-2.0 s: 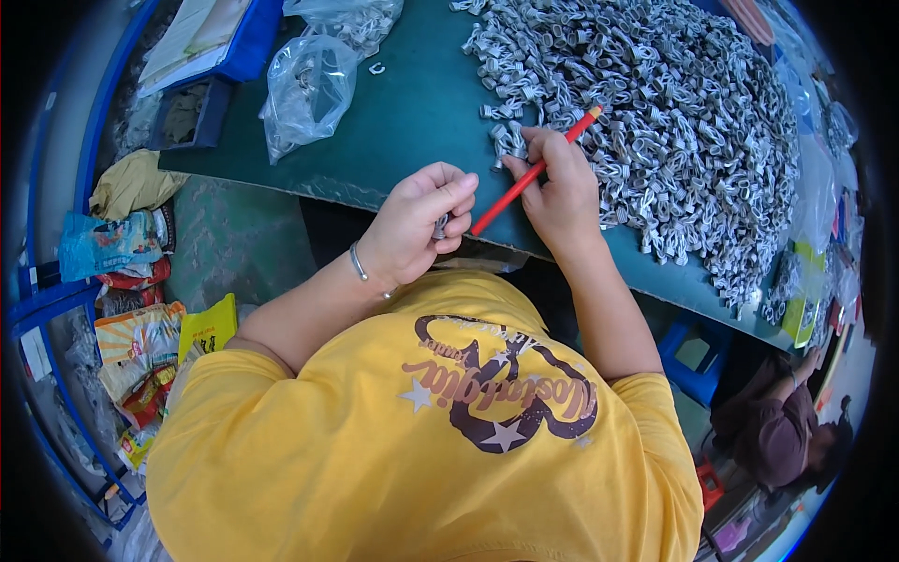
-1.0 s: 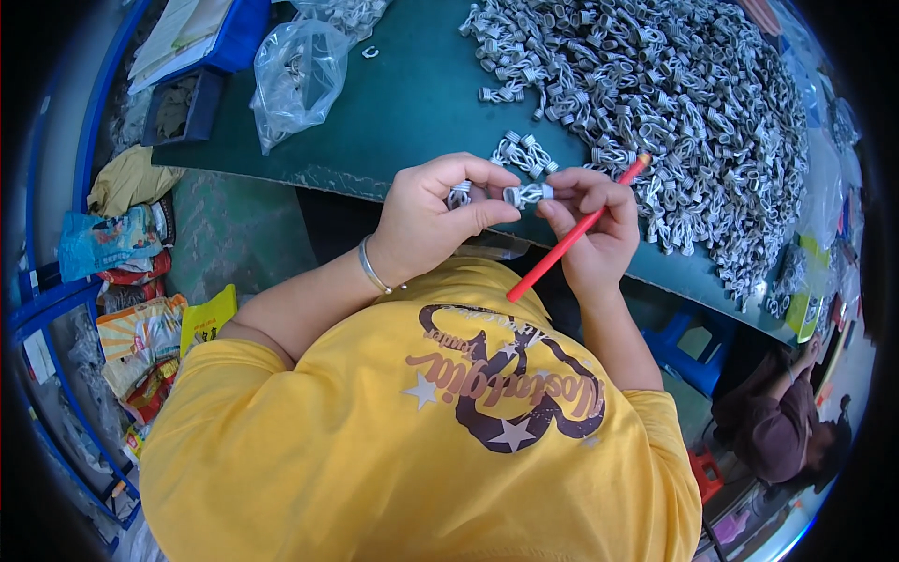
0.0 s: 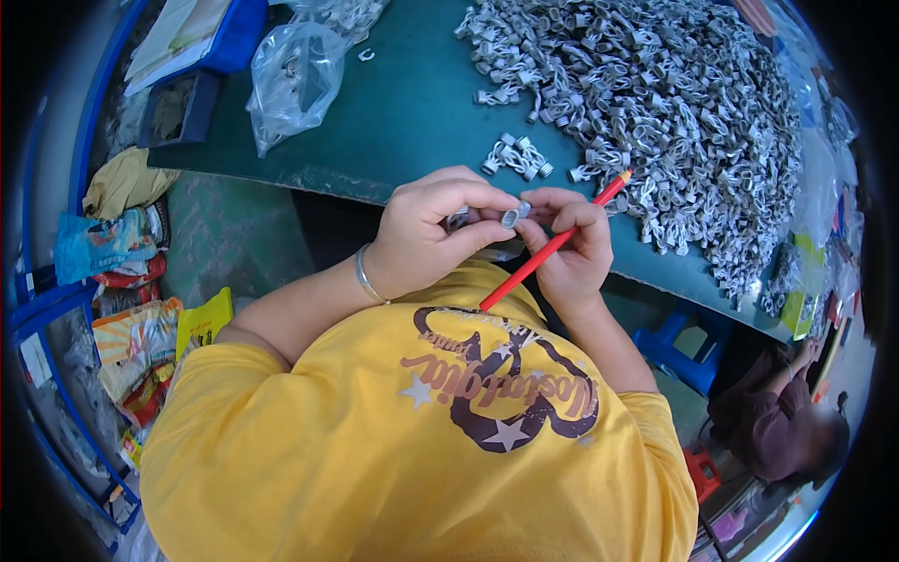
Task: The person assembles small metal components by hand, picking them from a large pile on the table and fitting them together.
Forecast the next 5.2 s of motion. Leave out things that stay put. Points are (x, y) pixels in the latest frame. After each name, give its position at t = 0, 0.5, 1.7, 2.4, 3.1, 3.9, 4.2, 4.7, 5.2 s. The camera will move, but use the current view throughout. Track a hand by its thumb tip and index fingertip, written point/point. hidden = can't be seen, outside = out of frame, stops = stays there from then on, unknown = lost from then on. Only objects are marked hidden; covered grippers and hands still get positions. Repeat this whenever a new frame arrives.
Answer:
red pencil: (555, 242) (830, 268) (559, 238) (573, 210) (591, 240) (578, 254) (572, 228) (553, 233) (562, 239)
silver knot-shaped metal piece: (457, 218) (474, 202) hidden hidden hidden hidden hidden hidden hidden
silver knot-shaped metal piece: hidden hidden (506, 194) (424, 265) hidden hidden hidden hidden hidden
silver knot-shaped metal piece: hidden hidden hidden (521, 162) (518, 203) (517, 212) (475, 214) (496, 214) (510, 209)
left hand: (501, 230)/(511, 201) (477, 216)/(497, 173) (494, 204)/(500, 174) (448, 248)/(462, 252) (496, 211)/(502, 188) (495, 211)/(507, 194) (471, 176)/(505, 189) (488, 196)/(507, 171) (496, 218)/(502, 194)
right hand: (520, 220)/(558, 221) (838, 251)/(840, 278) (520, 213)/(556, 216) (552, 189)/(568, 194) (555, 192)/(579, 202) (522, 229)/(580, 230) (543, 196)/(571, 208) (513, 218)/(548, 220) (531, 216)/(562, 214)

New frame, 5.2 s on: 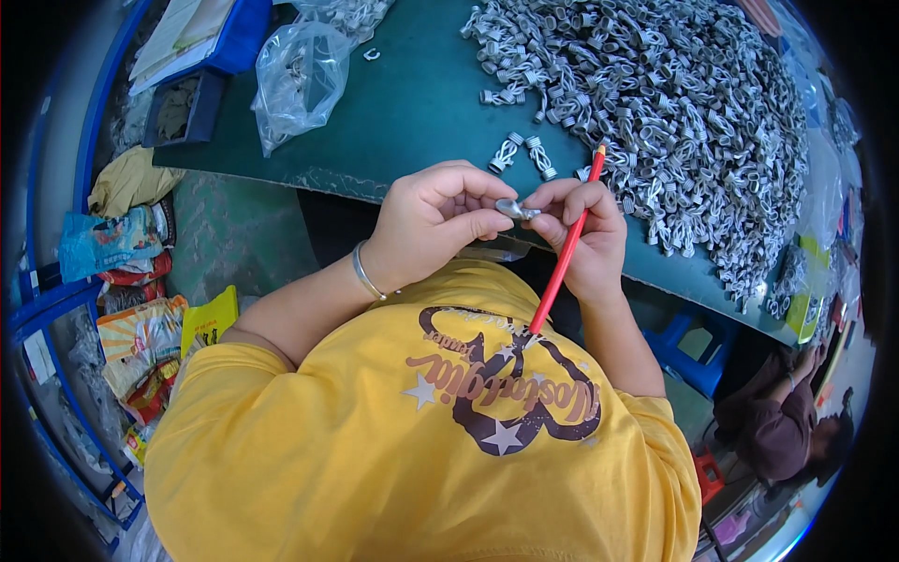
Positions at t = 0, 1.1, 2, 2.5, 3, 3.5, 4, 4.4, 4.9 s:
red pencil: (567, 242) (585, 231) (625, 268) (677, 315) (755, 323) (847, 244) (561, 188) (605, 240) (580, 250)
silver knot-shaped metal piece: (515, 211) (468, 204) (595, 212) (675, 258) (788, 277) hidden hidden hidden hidden
silver knot-shaped metal piece: (541, 157) (541, 157) (541, 157) (541, 157) (541, 157) (541, 157) (541, 148) (532, 197) (533, 220)
left hand: (501, 220)/(507, 195) (470, 165)/(511, 177) outside outside outside (519, 216)/(536, 180) (490, 186)/(507, 141) (508, 200)/(517, 178) (517, 236)/(528, 207)
right hand: (536, 218)/(568, 216) (550, 200)/(578, 210) (604, 211)/(632, 238) (675, 260)/(687, 288) (783, 279)/(783, 313) (848, 220)/(849, 232) (550, 178)/(560, 174) (562, 195)/(588, 202) (545, 225)/(577, 224)

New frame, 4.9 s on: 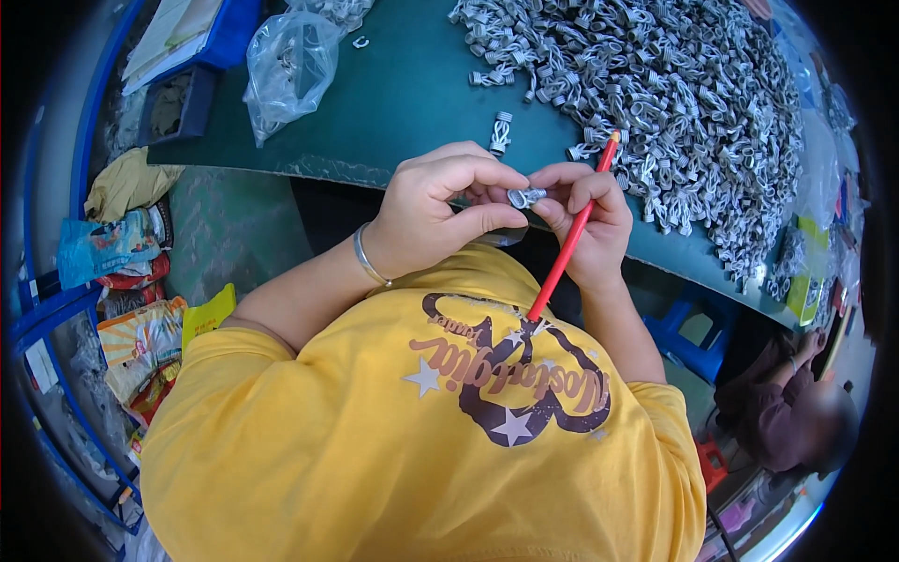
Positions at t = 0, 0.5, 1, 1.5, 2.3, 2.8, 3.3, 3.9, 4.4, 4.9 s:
red pencil: (575, 228) (578, 238) (522, 171) (529, 200) (563, 210) (593, 228) (588, 224) (626, 219) (595, 214) (592, 225)
silver knot-shaped metal piece: (525, 197) (522, 197) (428, 157) (469, 171) (482, 180) (466, 185) (472, 189) (465, 174) (482, 179) (463, 172)
silver knot-shaped metal piece: (500, 133) (500, 133) (499, 130) (499, 175) (526, 184) (526, 194) (535, 190) (482, 179) (488, 189) (482, 169)
silver knot-shaped metal piece: hidden hidden hidden hidden hidden hidden hidden (600, 190) (538, 173) (527, 182)
left hand: (510, 214)/(520, 183) (503, 195)/(513, 180) (462, 152)/(463, 153) (488, 179)/(497, 146) (503, 191)/(506, 167) (499, 207)/(506, 179) (501, 205)/(512, 179) (503, 183)/(511, 181) (522, 200)/(521, 164) (507, 188)/(512, 159)
right hand: (538, 203)/(570, 201) (525, 212)/(584, 209) (503, 161)/(517, 157) (504, 184)/(528, 181) (524, 199)/(551, 198) (562, 188)/(582, 186) (544, 204)/(592, 197) (604, 202)/(617, 207) (558, 187)/(595, 183) (555, 189)/(584, 189)

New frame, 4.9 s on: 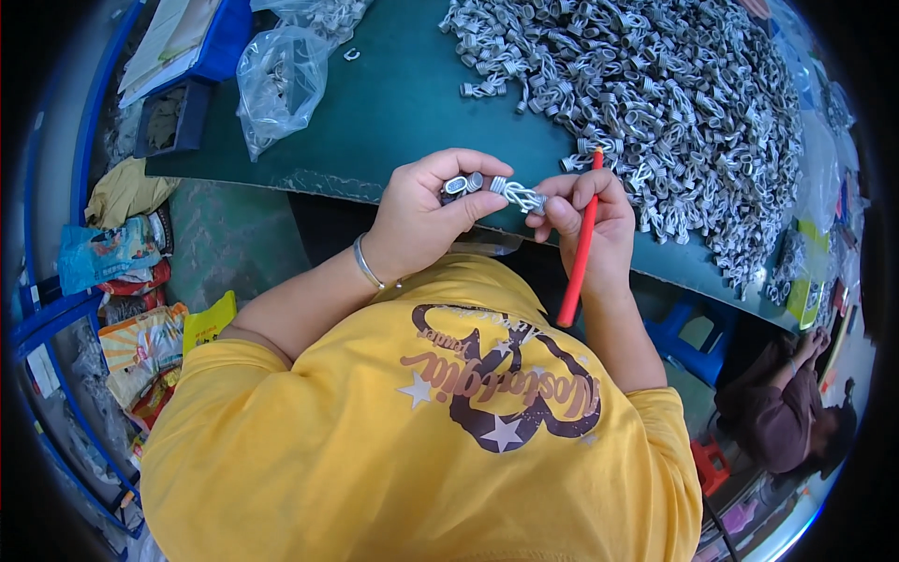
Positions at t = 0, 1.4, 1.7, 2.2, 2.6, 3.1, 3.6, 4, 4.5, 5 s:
red pencil: (584, 237) (580, 257) (608, 238) (590, 232) (591, 243) (583, 244) (571, 242) (587, 223) (593, 232) (605, 251)
silver knot-shaped metal piece: (454, 187) (449, 208) hidden hidden hidden hidden hidden hidden hidden hidden
silver knot-shaped metal piece: (472, 184) (468, 212) hidden hidden hidden hidden hidden hidden hidden hidden
silver knot-shaped metal piece: (518, 195) (525, 211) (500, 195) (503, 195) (482, 131) outside hidden hidden hidden hidden
silver knot-shaped metal piece: hidden hidden hidden hidden hidden hidden (474, 90) (507, 171) (513, 198) (530, 207)
left hand: (499, 202)/(503, 172) (496, 224)/(498, 199) (489, 209)/(481, 192) (491, 211)/(481, 194) (462, 152)/(448, 132) outside (470, 105)/(457, 94) (489, 181)/(486, 165) (498, 206)/(500, 177) (497, 213)/(500, 191)
right hand: (548, 201)/(577, 201) (544, 228)/(591, 222) (588, 201)/(577, 170) (529, 197)/(536, 208) (569, 194)/(557, 183) (558, 194)/(551, 187) (543, 192)/(540, 184) (543, 179)/(555, 162) (540, 204)/(559, 183) (533, 227)/(592, 201)

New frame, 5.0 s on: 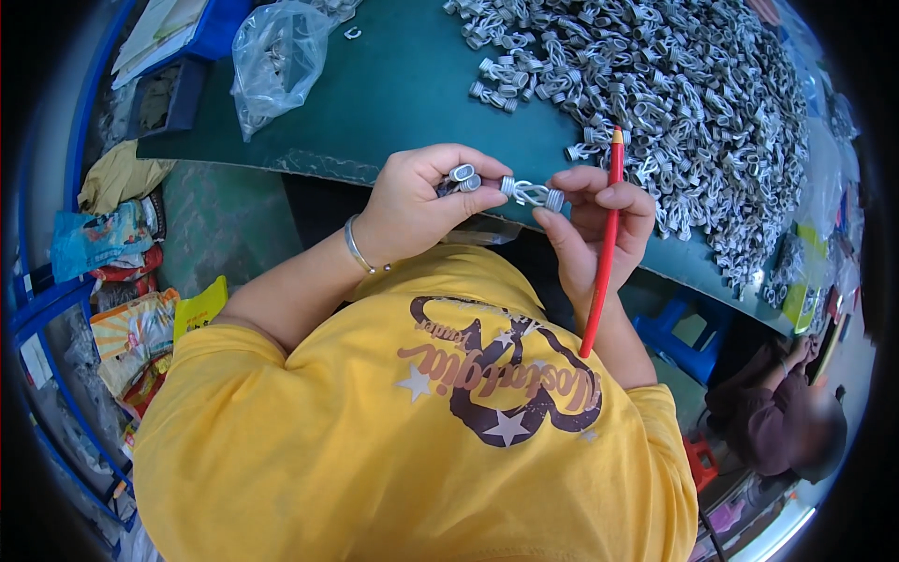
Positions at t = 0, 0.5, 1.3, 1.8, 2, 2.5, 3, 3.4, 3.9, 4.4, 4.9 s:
red pencil: (608, 242) (567, 279) (591, 248) (575, 268) (584, 280) (580, 278) (585, 277) (583, 271) (585, 189) (609, 173) (583, 258)
silver knot-shaped metal piece: (532, 194) (438, 278) hidden hidden hidden hidden hidden hidden hidden hidden hidden
silver knot-shaped metal piece: hidden hidden (523, 197) (516, 219) (521, 224) (510, 224) (514, 223) (514, 223) (459, 234) (450, 213) (461, 221)
left hand: (498, 198)/(501, 176) (459, 247)/(482, 248) (475, 214)/(477, 178) (478, 227)/(486, 203) (475, 223)/(483, 199) (479, 235)/(485, 213) (486, 237)/(487, 216) (490, 241)/(489, 222) (463, 187)/(486, 214) (482, 220)/(478, 219) (495, 233)/(497, 201)
right hand: (535, 215)/(597, 190) (519, 250)/(546, 246) (537, 204)/(567, 187) (529, 230)/(566, 224) (527, 245)/(584, 235) (527, 239)/(580, 231) (534, 234)/(586, 223) (532, 229)/(581, 219) (583, 157)/(584, 149) (609, 138)/(605, 130) (534, 210)/(558, 200)

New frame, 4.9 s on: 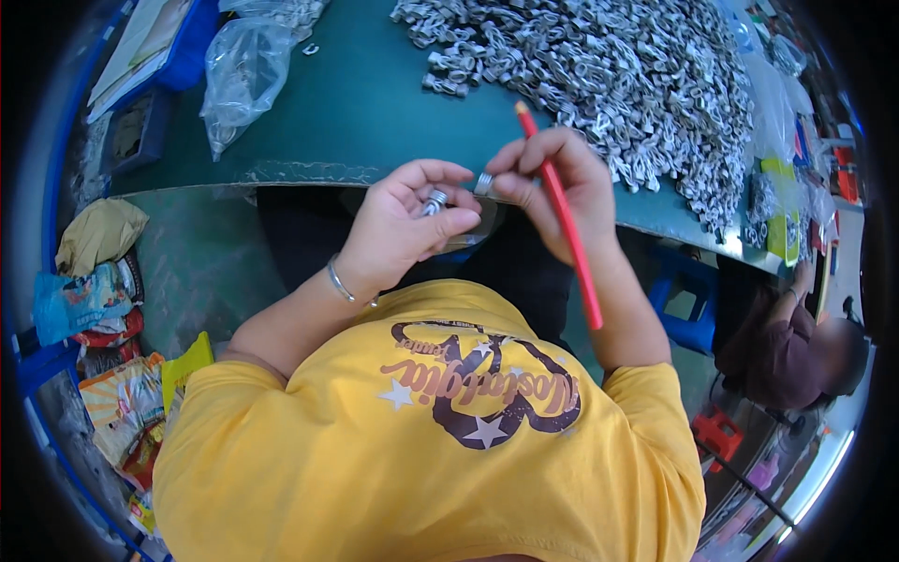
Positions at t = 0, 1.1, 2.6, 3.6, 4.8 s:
red pencil: (562, 214) (551, 199) (546, 196) (568, 230) (561, 233)
silver knot-shaped metal piece: (434, 204) (409, 179) hidden hidden hidden
silver knot-shaped metal piece: (487, 185) (469, 170) hidden hidden hidden
silver knot-shaped metal piece: hidden hidden (489, 146) (491, 193) (483, 201)
left hand: (470, 208)/(467, 180) (443, 172)/(451, 160) (467, 162)/(465, 131) (461, 203)/(464, 181) (460, 224)/(459, 195)
right hand: (504, 178)/(525, 161) (475, 185)/(535, 157) (504, 155)/(527, 155) (505, 212)/(555, 183) (505, 209)/(538, 196)

